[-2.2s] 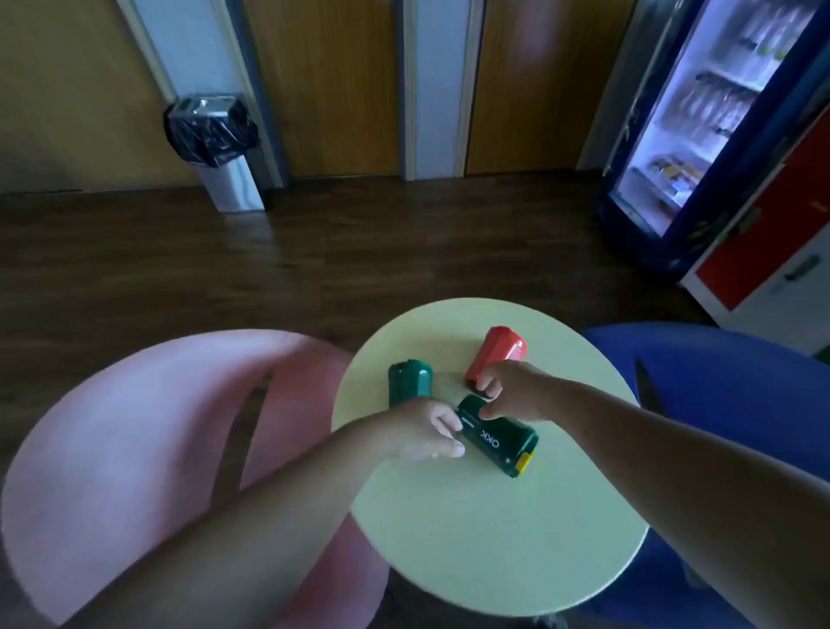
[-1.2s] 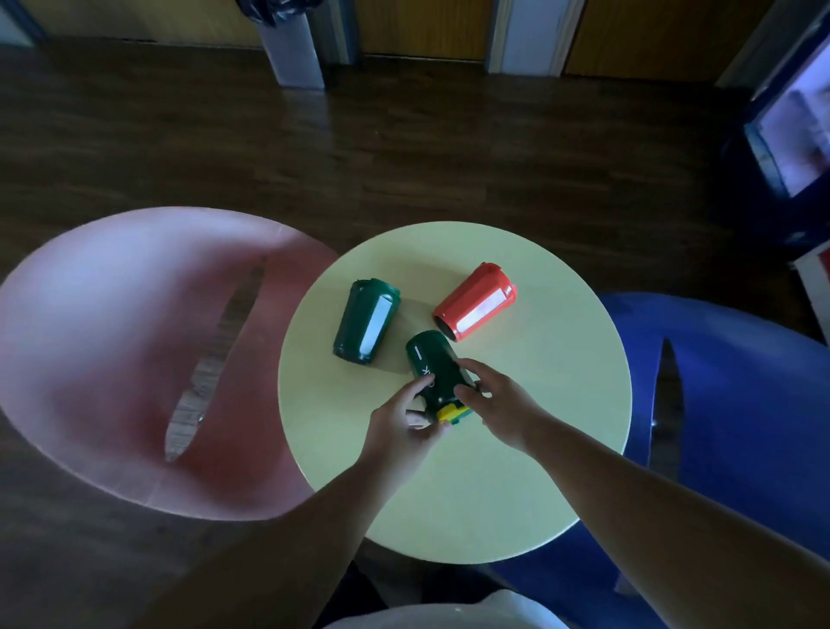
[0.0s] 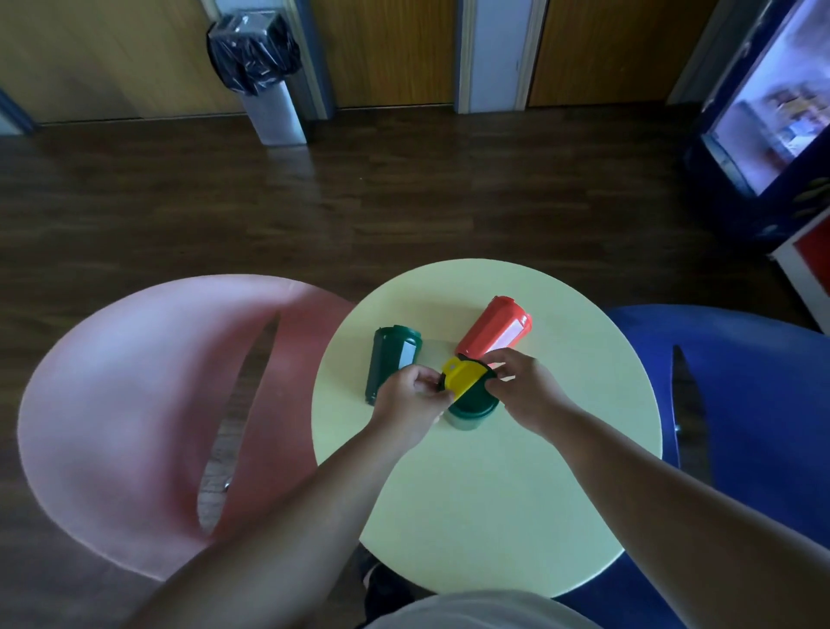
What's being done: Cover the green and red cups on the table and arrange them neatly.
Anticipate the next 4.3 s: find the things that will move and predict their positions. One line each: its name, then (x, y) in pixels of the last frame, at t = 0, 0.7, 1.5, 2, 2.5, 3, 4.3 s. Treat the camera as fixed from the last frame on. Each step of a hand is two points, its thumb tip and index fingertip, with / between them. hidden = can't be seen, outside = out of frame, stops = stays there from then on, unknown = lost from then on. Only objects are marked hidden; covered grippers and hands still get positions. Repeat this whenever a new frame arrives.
green cup with yellow flip lid: (393, 358) (393, 358) (396, 352) (413, 323) (418, 338) stops
left hand: (454, 395)/(443, 384) (377, 338)/(372, 323) (384, 334)/(385, 313) (392, 343)/(395, 300) (396, 329)/(397, 283) (489, 308)/(488, 281) (501, 334)/(507, 295)
right hand: (492, 383)/(475, 360) (402, 338)/(406, 310) (399, 338)/(406, 317) (419, 344)/(428, 286) (454, 327)/(462, 285) (513, 338)/(536, 316) (518, 349)/(525, 328)

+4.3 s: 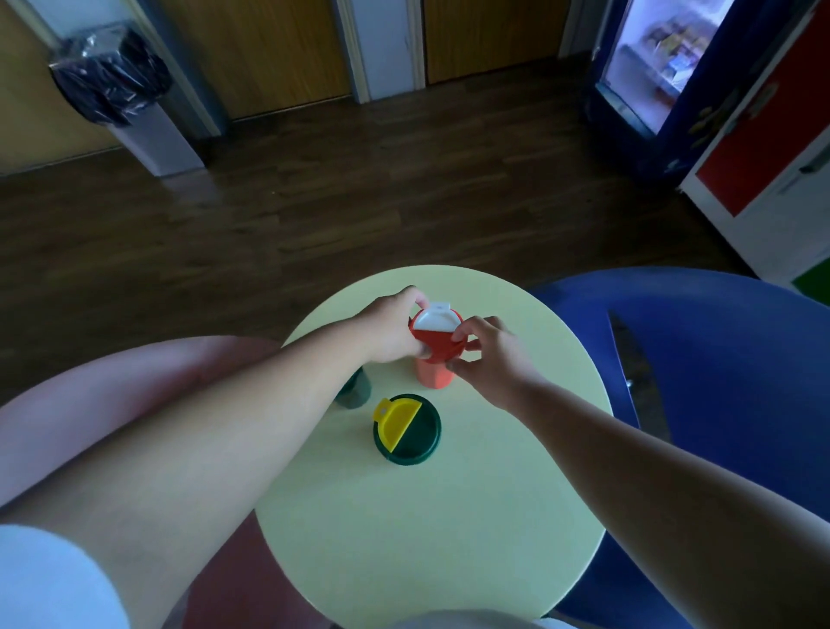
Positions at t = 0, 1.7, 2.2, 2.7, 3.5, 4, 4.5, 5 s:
green cup with yellow flip lid: (407, 431) (407, 431) (407, 431) (407, 431) (407, 431) (408, 430) (424, 458) (424, 448)
green cup with yellow flip lid: (353, 389) (367, 368) (377, 365) (378, 362) (370, 362) stops
red cup with white flip lid: (437, 342) (418, 350) (419, 354) (419, 355) (427, 345) stops
left hand: (428, 359)/(426, 313) (375, 385)/(356, 319) (362, 393)/(372, 326) (363, 392)/(374, 320) (365, 418)/(351, 337) (384, 431)/(381, 406) (406, 459)/(392, 451) (431, 485)/(400, 441)
right hand: (450, 369)/(453, 344) (419, 382)/(398, 313) (443, 377)/(399, 320) (444, 373)/(396, 322) (452, 359)/(422, 318) (431, 433)/(423, 398) (432, 439)/(434, 420) (451, 477)/(436, 424)

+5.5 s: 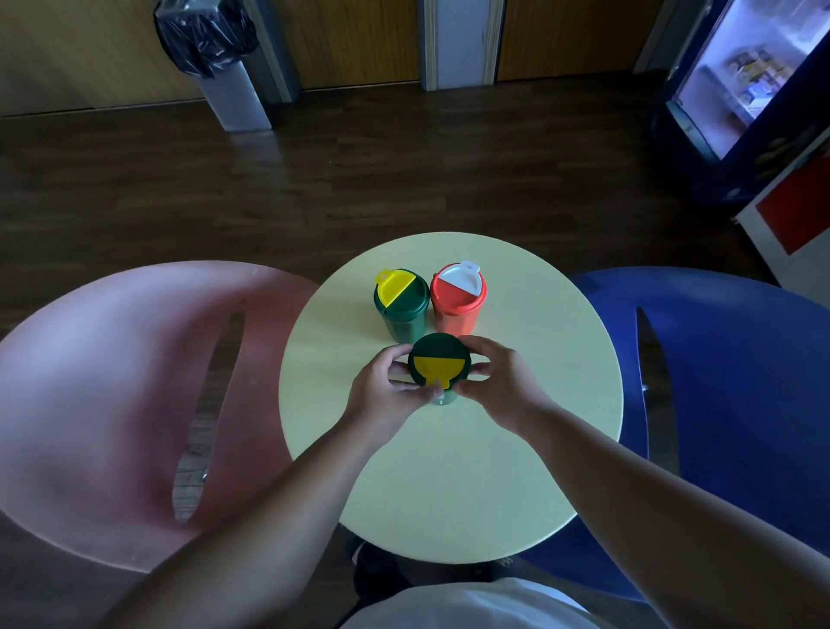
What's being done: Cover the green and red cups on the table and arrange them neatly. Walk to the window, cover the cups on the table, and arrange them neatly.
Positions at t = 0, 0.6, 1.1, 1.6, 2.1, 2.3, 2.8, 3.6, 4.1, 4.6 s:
green cup with yellow flip lid: (440, 367) (433, 343) (436, 344) (439, 351) (439, 351) (439, 351) hidden hidden hidden hidden
left hand: (441, 389)/(415, 349) (442, 359)/(410, 328) (445, 365)/(411, 333) (423, 339)/(406, 310) (487, 321)/(490, 291) (550, 354)/(557, 319) outside unknown
right hand: (456, 388)/(456, 341) (447, 358)/(448, 324) (452, 358)/(455, 326) (481, 324)/(483, 300) (608, 328)/(626, 292) (708, 393)/(736, 356) outside unknown

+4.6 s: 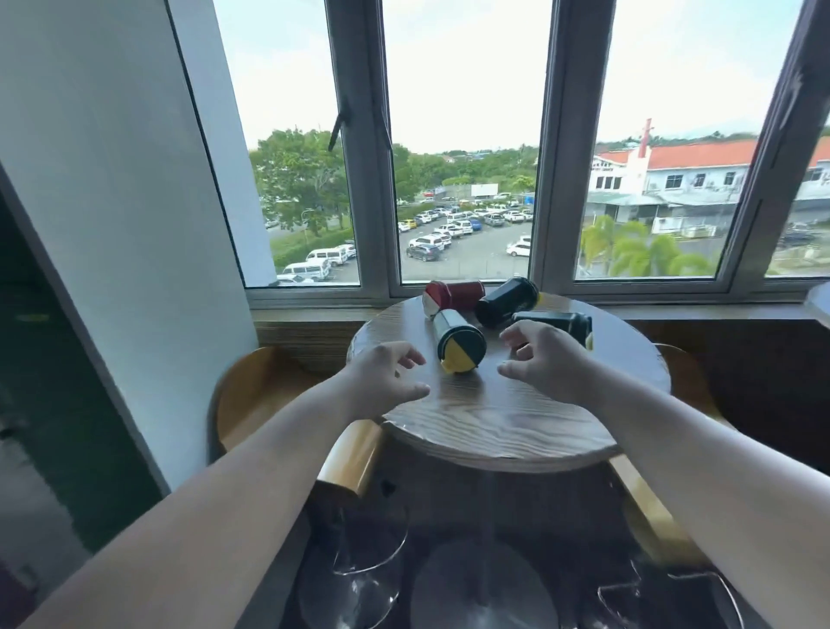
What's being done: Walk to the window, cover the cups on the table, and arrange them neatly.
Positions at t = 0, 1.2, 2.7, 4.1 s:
green OKK cup with yellow flip lid: (458, 341) (445, 313) (441, 322) (441, 322)
green cup with yellow flip lid: (558, 327) (558, 327) (558, 327) (515, 312)
left hand: (430, 389)/(423, 363) (442, 291)/(437, 280) (527, 283)/(534, 262) (512, 295)/(512, 272)
right hand: (498, 370)/(504, 342) (457, 291)/(457, 281) (554, 315)/(564, 292) (518, 301)/(531, 273)

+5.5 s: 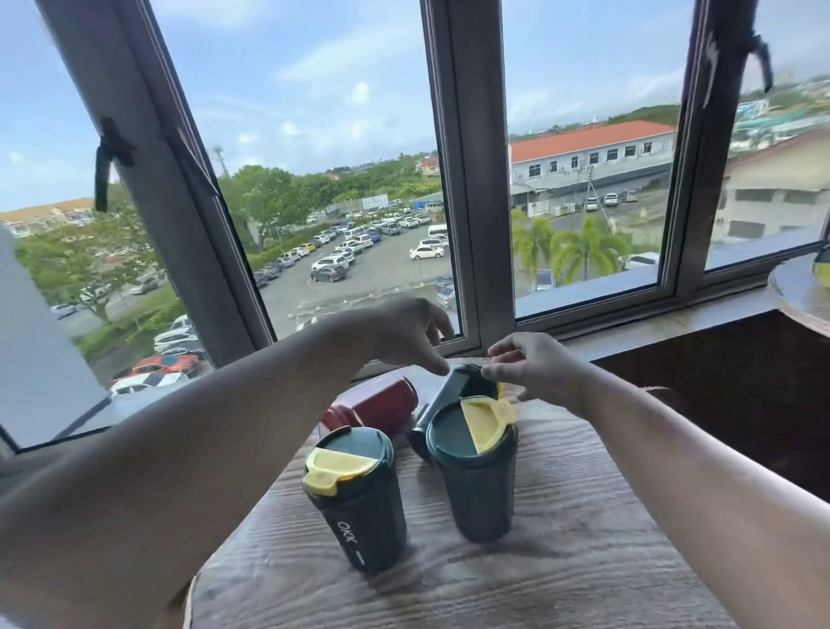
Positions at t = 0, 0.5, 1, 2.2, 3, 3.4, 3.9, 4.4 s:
green cup with yellow flip lid: (447, 399) (453, 397) (455, 395) (449, 383) (433, 412) stops
dark red cup with white flip lid: (373, 410) (373, 410) (373, 410) (373, 410) (373, 410) (362, 418) (355, 424) (348, 417)
left hand: (449, 373)/(453, 339) (462, 370)/(468, 362) (467, 367)/(468, 364) (443, 376)/(440, 367) (341, 439)/(334, 401) (329, 426)/(330, 413) (337, 419)/(338, 410) (327, 404)/(329, 396)
right hand: (481, 374)/(490, 360) (485, 386)/(485, 376) (488, 384)/(485, 376) (470, 369)/(455, 357) (358, 403)/(346, 378) (353, 419)/(333, 398) (353, 441)/(330, 409) (346, 434)/(328, 395)

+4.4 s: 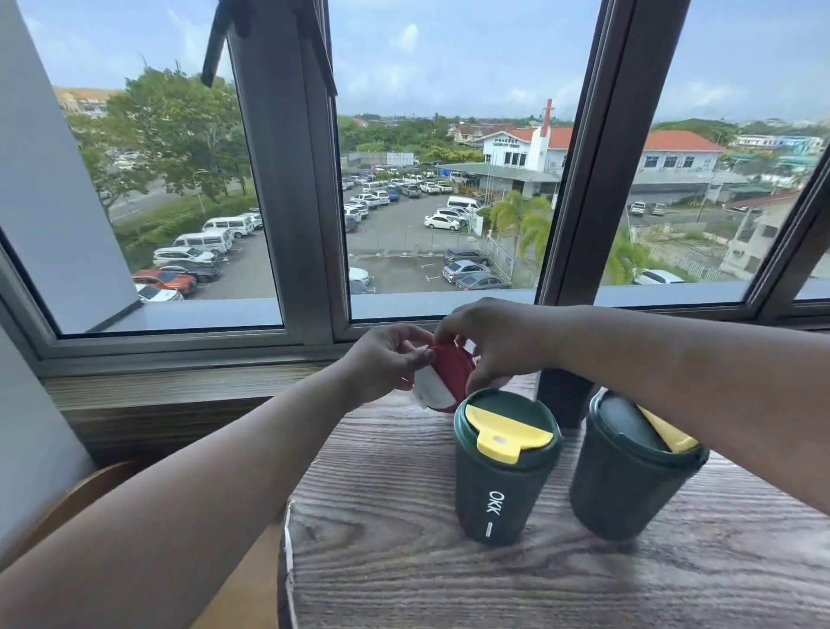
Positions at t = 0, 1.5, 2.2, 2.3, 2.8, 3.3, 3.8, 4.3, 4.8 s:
green OKK cup with yellow flip lid: (502, 467) (502, 467) (502, 467) (502, 467) (502, 467) (505, 472) (512, 458) (505, 451) (508, 446)
green cup with yellow flip lid: (634, 463) (634, 463) (634, 463) (634, 463) (634, 463) (634, 467) (610, 451) (604, 446) (602, 447)
green cup with yellow flip lid: (564, 394) (591, 370) (607, 373) (612, 374) (678, 387) stops
dark red cup with white flip lid: (449, 375) (507, 351) (517, 364) (518, 364) (565, 379) stops
left hand: (433, 356)/(435, 348) (531, 353)/(501, 298) (512, 370)/(527, 321) (512, 373)/(527, 325) (553, 365)/(537, 311) (562, 491)/(520, 386) (582, 471)/(511, 382) (553, 478)/(488, 389) (550, 470)/(492, 383)
right hand: (463, 394)/(439, 348) (565, 362)/(560, 313) (580, 375)/(554, 317) (584, 379)/(553, 320) (602, 361)/(584, 321) (671, 487)/(624, 409) (622, 465)/(615, 391) (617, 464)/(630, 379) (616, 462)/(632, 383)

